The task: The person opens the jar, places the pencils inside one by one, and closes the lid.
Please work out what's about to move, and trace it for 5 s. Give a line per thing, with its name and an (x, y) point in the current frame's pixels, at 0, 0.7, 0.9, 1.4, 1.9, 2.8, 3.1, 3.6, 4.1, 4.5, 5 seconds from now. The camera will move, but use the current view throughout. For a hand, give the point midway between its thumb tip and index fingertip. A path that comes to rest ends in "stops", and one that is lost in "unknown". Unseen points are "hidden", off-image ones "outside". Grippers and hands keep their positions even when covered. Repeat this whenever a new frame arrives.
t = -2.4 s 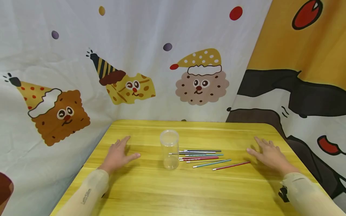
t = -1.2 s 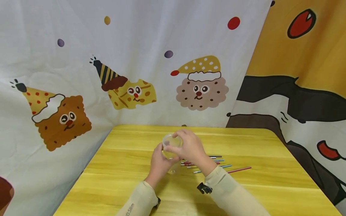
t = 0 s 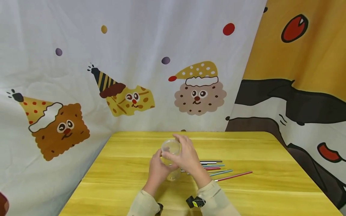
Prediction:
clear plastic jar lid: (171, 147) (171, 147) (171, 147) (171, 146) (171, 146) (171, 146) (171, 146) (170, 146) (170, 146) (174, 137) (216, 137)
right hand: (169, 144) (169, 143) (170, 143) (170, 143) (169, 144) (169, 144) (169, 144) (169, 144) (167, 144) (173, 136) (216, 133)

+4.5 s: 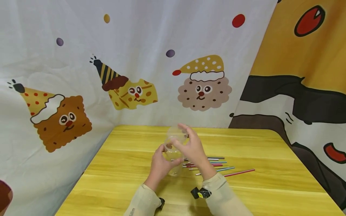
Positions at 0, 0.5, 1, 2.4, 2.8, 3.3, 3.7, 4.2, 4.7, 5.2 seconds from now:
clear plastic jar lid: (177, 134) (219, 135) (219, 146) stops
red pencil: (237, 173) (237, 173) (237, 173) (237, 173) (227, 172) (235, 176) (241, 181) (240, 179) (235, 164) (189, 142)
right hand: (176, 133) (220, 130) (221, 145) (230, 179) (233, 168) (237, 169) (244, 176) (250, 181) (243, 171) (201, 139)

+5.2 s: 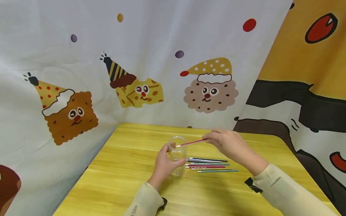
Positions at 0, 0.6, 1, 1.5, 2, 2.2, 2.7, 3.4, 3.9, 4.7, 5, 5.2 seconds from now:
red pencil: (195, 142) (178, 152) stops
teal pencil: (218, 171) (218, 171) (218, 171) (218, 171) (218, 171) (218, 171) (219, 165) (220, 155) (214, 144) (181, 153) (184, 155) (184, 155)
right hand: (207, 140) (199, 138) (230, 167) (235, 172) stops

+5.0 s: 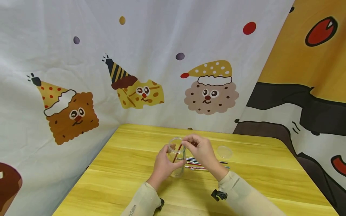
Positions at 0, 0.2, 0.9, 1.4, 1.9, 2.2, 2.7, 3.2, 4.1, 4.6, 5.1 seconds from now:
black striped pencil: (208, 160) (208, 160) (208, 160) (208, 160) (208, 160) (208, 160) (208, 160) (208, 160) (207, 156) (208, 153) (193, 134)
right hand: (183, 143) (183, 144) (200, 132) (203, 131) (202, 140) (200, 149) (207, 146) (219, 149) (213, 156) (215, 155) (202, 132)

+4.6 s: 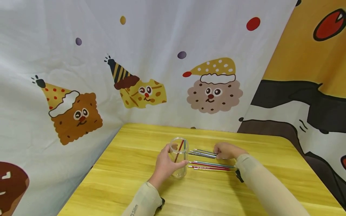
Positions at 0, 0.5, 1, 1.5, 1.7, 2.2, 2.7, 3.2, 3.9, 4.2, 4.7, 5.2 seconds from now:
black striped pencil: (211, 153) (195, 133) (177, 151) stops
blue and silver pencil: (207, 155) (207, 155) (207, 155) (208, 155) (208, 153) (202, 129) (188, 134) (197, 133) (181, 153) stops
right hand: (218, 155) (204, 132) (207, 136) (225, 160) (223, 160) (219, 136) (208, 127) (212, 120) (203, 137) (208, 152) (209, 159) (207, 160)

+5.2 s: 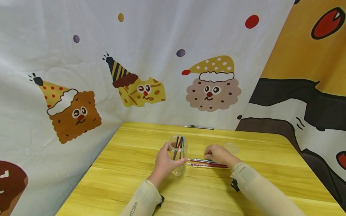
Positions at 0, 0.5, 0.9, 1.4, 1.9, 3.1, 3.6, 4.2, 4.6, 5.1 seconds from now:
teal pencil: (211, 161) (211, 161) (212, 161) (211, 157) (213, 155) (202, 127) (196, 138) (179, 154) stops
right hand: (206, 158) (205, 158) (205, 160) (210, 159) (219, 158) (213, 132) (203, 139) (190, 131) (198, 141) (210, 162)

